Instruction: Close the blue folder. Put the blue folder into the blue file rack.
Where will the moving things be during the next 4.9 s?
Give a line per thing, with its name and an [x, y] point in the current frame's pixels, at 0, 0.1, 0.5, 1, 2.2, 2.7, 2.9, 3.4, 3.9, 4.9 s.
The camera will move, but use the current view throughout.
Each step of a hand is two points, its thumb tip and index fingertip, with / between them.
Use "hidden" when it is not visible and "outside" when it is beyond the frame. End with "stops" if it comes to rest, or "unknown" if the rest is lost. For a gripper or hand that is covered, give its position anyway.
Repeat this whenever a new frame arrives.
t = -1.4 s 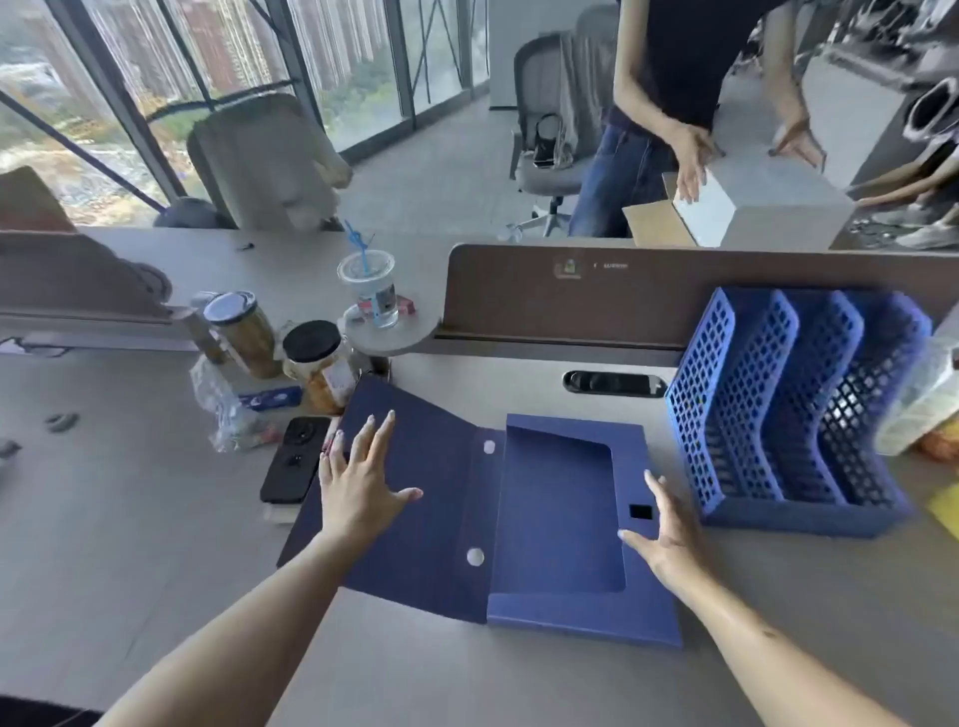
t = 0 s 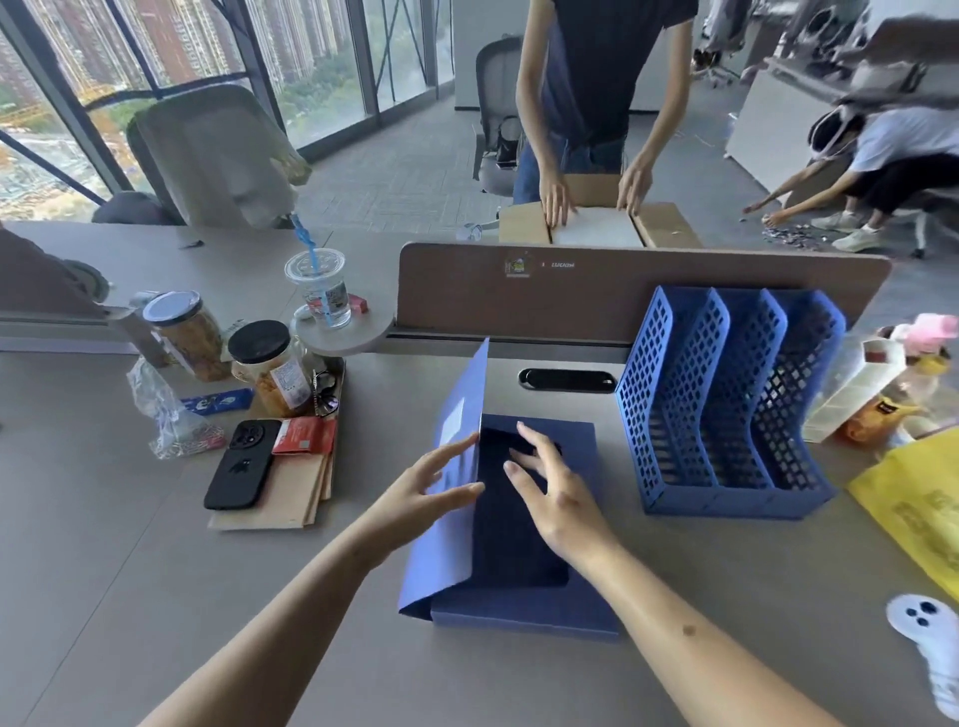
blue box folder: [509, 522] [510, 517] [515, 506] [530, 510] [530, 510] [543, 431] [588, 436] [788, 435] [789, 356] [734, 341]
left hand: [482, 485]/[479, 432] [497, 491]/[500, 446] [490, 526]/[462, 462] [512, 547]/[470, 472] [516, 552]/[483, 464] [505, 495]/[466, 396] [545, 506]/[503, 400] [749, 432]/[689, 371] [753, 341]/[722, 298] [712, 394]/[704, 296]
right hand: [510, 462]/[516, 421] [511, 467]/[518, 423] [577, 515]/[580, 462] [576, 557]/[607, 505] [580, 538]/[607, 492] [608, 422]/[627, 394] [638, 425]/[649, 414] [821, 426]/[879, 419] [804, 373]/[889, 362] [702, 418]/[743, 419]

